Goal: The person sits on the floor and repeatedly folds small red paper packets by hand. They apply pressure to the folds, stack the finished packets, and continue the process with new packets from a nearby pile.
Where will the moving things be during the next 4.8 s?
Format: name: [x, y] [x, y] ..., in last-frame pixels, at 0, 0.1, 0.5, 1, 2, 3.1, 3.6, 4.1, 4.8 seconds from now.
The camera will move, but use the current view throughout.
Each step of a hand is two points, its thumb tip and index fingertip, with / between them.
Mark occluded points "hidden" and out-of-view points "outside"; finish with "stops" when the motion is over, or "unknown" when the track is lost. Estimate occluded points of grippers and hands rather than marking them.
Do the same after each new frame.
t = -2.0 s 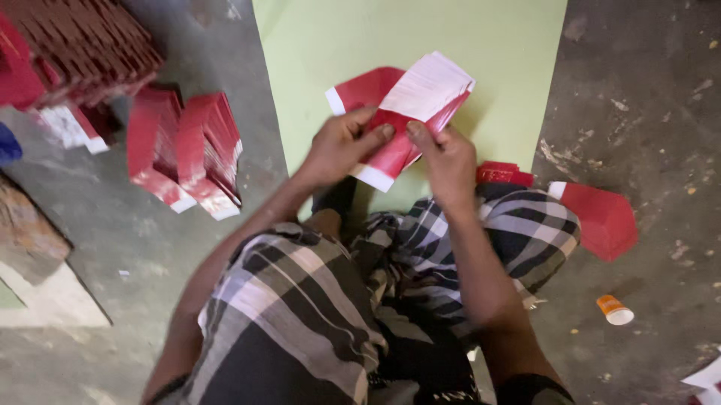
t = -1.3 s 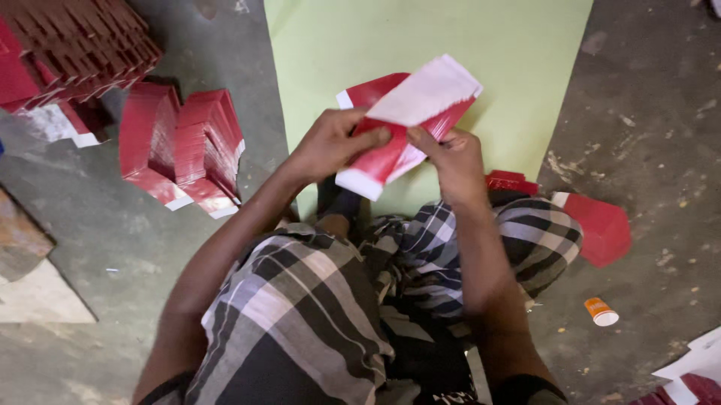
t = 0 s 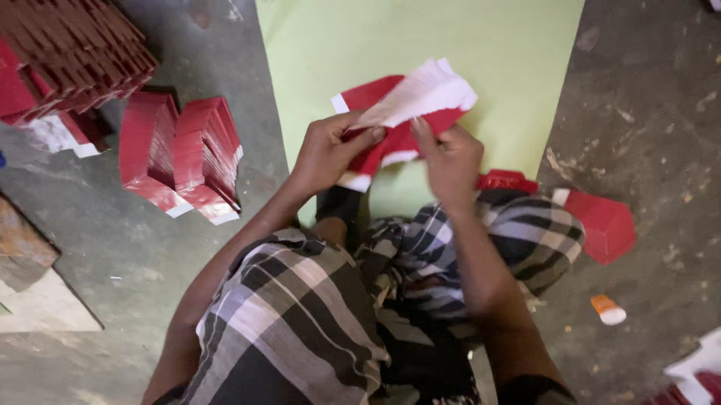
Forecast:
bundle of red and white paper packets: [406, 117] [399, 119] [390, 115] [368, 102] [376, 112] [370, 115] [367, 116] stops
left hand: [380, 130]/[383, 113] [374, 132]/[377, 119] [365, 126]/[370, 109] [347, 103]/[345, 90] [350, 156]/[353, 111] [361, 161]/[355, 112] stops
right hand: [414, 126]/[410, 131] [416, 124]/[414, 130] [403, 114]/[409, 124] [419, 119]/[415, 104] [416, 102]/[412, 93] [396, 108]/[406, 95] [394, 106]/[401, 90] [390, 102]/[394, 89] [388, 101]/[394, 88]

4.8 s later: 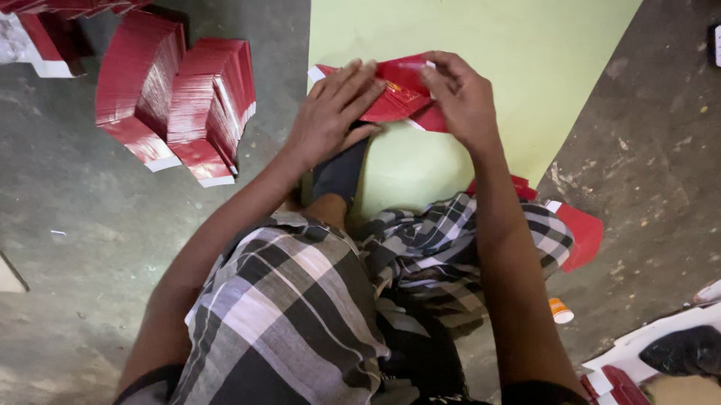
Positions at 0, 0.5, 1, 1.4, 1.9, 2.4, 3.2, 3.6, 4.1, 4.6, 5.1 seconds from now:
bundle of red and white paper packets: [391, 90] [391, 87] [390, 86] [388, 86] [388, 83] [383, 80] [385, 81] [382, 81] [382, 80] [378, 79] [374, 81]
left hand: [377, 131]/[381, 79] [379, 130]/[379, 82] [374, 129]/[378, 80] [376, 130]/[379, 78] [377, 133]/[378, 80] [376, 130]/[375, 77] [374, 128]/[374, 80] [373, 126]/[372, 78] [371, 128]/[369, 78] [353, 112]/[366, 80] [349, 110]/[363, 82]
right hand: [421, 77]/[429, 64] [417, 78]/[427, 65] [418, 75]/[428, 63] [414, 77]/[424, 63] [412, 76]/[422, 62] [402, 78]/[412, 64] [407, 71]/[418, 58] [404, 73]/[416, 58] [400, 70]/[411, 53] [393, 75]/[405, 56] [394, 73]/[407, 57]

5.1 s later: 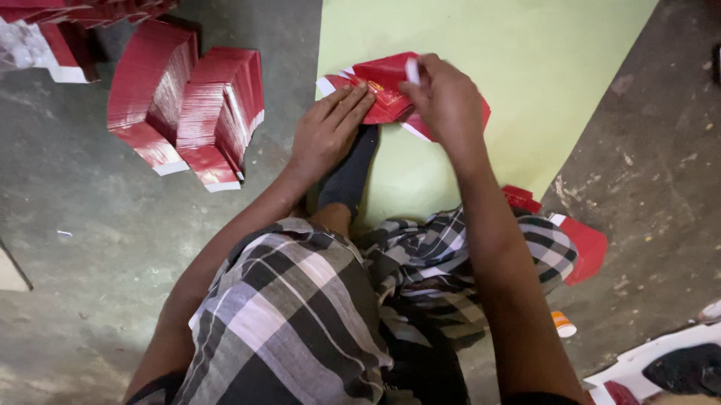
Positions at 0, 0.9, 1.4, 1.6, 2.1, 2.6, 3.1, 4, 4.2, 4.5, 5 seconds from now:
left hand: [355, 119]/[370, 91] [352, 119]/[363, 90] [350, 118]/[362, 92] [350, 123]/[360, 93] [349, 120]/[358, 91] [350, 118]/[360, 84] [347, 122]/[360, 92] [349, 118]/[355, 92] [349, 120]/[355, 95] [351, 117]/[354, 92] [350, 116]/[350, 87]
right hand: [401, 83]/[414, 67] [390, 85]/[404, 59] [391, 88]/[401, 67] [386, 82]/[397, 63] [382, 81]/[395, 64] [387, 93]/[392, 72] [390, 86]/[402, 68] [384, 84]/[393, 66] [378, 89]/[391, 71] [380, 84]/[393, 68] [372, 92]/[384, 75]

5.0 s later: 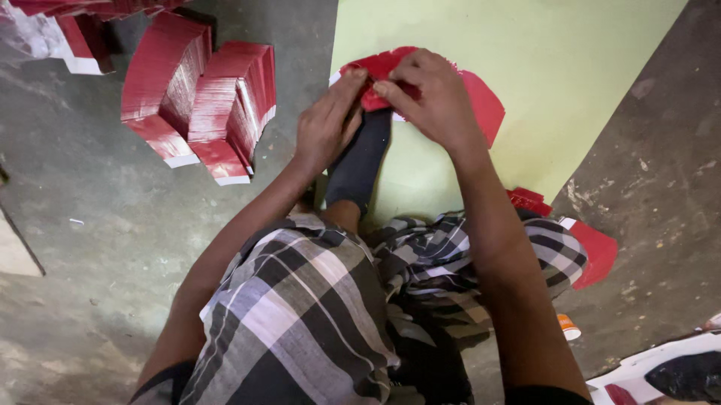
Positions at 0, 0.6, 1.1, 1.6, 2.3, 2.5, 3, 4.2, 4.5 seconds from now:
bundle of red and white paper packets: [383, 81] [384, 83] [387, 81] [404, 90] [425, 101] [416, 94] [395, 73] [454, 135] [467, 177]
left hand: [360, 106]/[362, 76] [358, 107]/[362, 83] [357, 109]/[359, 81] [384, 96]/[374, 49] [397, 99]/[383, 52] [399, 97]/[384, 47] [393, 86]/[374, 38] [463, 152]/[450, 124] [454, 178]/[453, 177]
right hand: [384, 81]/[397, 64] [385, 83]/[400, 66] [386, 79]/[392, 59] [398, 90]/[398, 65] [452, 103]/[452, 70] [416, 133]/[430, 85] [401, 83]/[433, 58] [506, 104]/[483, 102] [493, 162]/[565, 144]

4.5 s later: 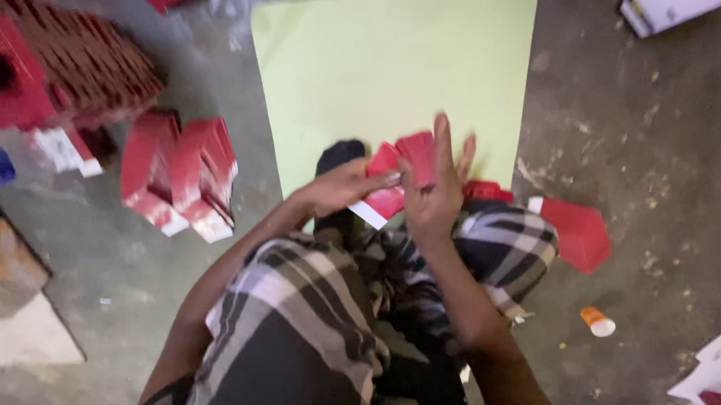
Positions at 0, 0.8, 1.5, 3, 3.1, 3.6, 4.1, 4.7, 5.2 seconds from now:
bundle of red and white paper packets: [397, 173] [381, 128] [366, 127] [366, 125] [363, 130] [361, 131] [402, 133] [386, 128] [387, 112]
left hand: [394, 180]/[400, 181] [361, 152]/[373, 121] [347, 121]/[352, 114] [347, 116]/[352, 113] [347, 119]/[352, 116] [361, 149]/[352, 115] [402, 143]/[391, 123] [396, 119]/[385, 115] [378, 118]/[371, 91]
right hand: [405, 153]/[446, 119] [422, 137]/[455, 100] [373, 143]/[403, 103] [363, 141]/[392, 98] [359, 141]/[387, 101] [404, 131]/[390, 88] [452, 88]/[427, 105] [430, 83]/[438, 55] [414, 118]/[388, 116]

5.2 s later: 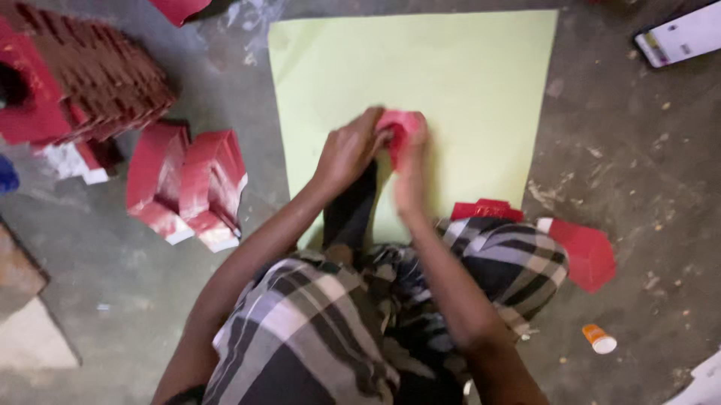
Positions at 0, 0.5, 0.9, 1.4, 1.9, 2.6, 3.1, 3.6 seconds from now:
bundle of red and white paper packets: [398, 132] [371, 149] [379, 150] [380, 150] [380, 156] [394, 98] [426, 164] [439, 150]
left hand: [388, 136]/[381, 109] [362, 153]/[358, 136] [359, 139]/[365, 138] [364, 130]/[366, 133] [372, 164]/[370, 135] [394, 117]/[377, 96] [412, 172]/[421, 156] [414, 163]/[421, 150]
right hand: [426, 140]/[398, 135] [426, 168]/[441, 125] [376, 173]/[410, 132] [421, 123]/[399, 117] [430, 134]/[388, 131] [428, 149]/[444, 124] [420, 167]/[480, 127] [433, 158]/[446, 144]

